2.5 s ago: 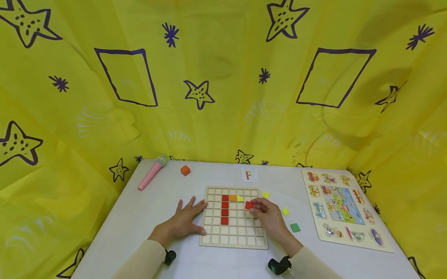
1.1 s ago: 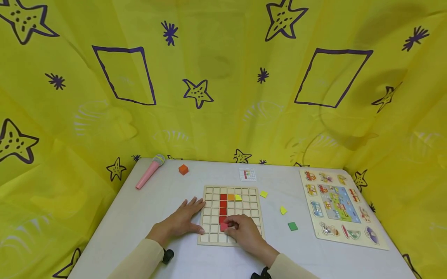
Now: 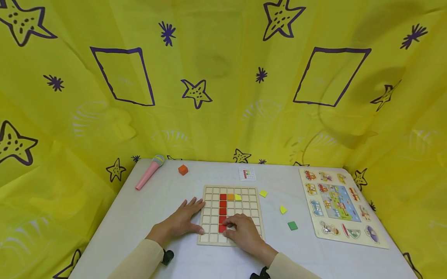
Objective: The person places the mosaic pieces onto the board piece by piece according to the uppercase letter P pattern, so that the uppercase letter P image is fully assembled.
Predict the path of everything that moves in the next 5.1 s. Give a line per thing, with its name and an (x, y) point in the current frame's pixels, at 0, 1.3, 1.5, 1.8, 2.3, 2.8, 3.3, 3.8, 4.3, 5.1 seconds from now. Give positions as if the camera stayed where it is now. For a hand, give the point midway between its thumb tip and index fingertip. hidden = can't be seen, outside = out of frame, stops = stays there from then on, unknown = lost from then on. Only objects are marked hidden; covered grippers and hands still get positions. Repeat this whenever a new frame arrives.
green square tile: (293, 226) (293, 226) (293, 226) (293, 226) (291, 226) (289, 226) (282, 223) (282, 223) (283, 217) (270, 206)
right hand: (226, 230) (228, 225) (232, 220) (249, 212) (286, 216) (289, 224) (287, 223) (286, 225) (288, 218) (275, 206)

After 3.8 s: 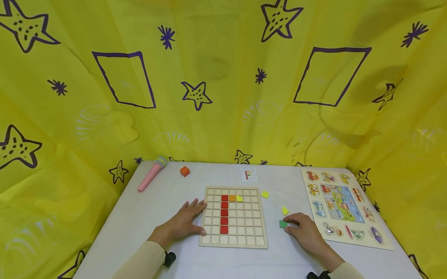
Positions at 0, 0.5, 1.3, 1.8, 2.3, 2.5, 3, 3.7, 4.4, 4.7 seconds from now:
green square tile: (284, 224) (285, 218) (272, 207) (257, 200) (247, 199) (243, 200) (236, 206) (233, 210) stops
right hand: (288, 226) (289, 219) (277, 207) (263, 200) (251, 201) (248, 202) (240, 208) (237, 212) stops

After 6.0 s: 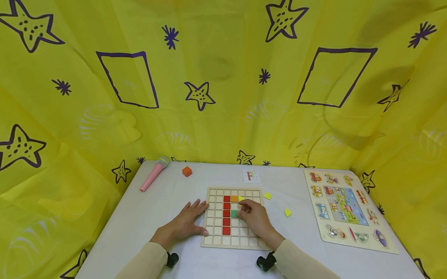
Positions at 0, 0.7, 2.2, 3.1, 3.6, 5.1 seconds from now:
yellow quarter-circle tile: (288, 212) (288, 212) (287, 212) (284, 211) (284, 210) (253, 200)
right hand: (241, 210) (255, 199) (292, 211) (288, 214) (288, 213) (256, 201)

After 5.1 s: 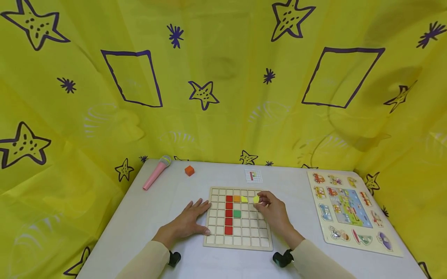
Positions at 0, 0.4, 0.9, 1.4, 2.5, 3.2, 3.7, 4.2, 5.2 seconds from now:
yellow quarter-circle tile: (256, 200) (246, 208) (245, 211) stops
right hand: (259, 201) (250, 211) (247, 215) (247, 215) (253, 207) (279, 194) (276, 197) (276, 196) (274, 193)

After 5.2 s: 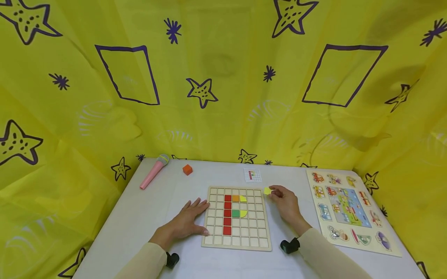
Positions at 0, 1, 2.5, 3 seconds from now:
yellow quarter-circle tile: (267, 191) (249, 195) (243, 205) (243, 205)
right hand: (273, 192) (254, 197) (248, 207) (249, 206)

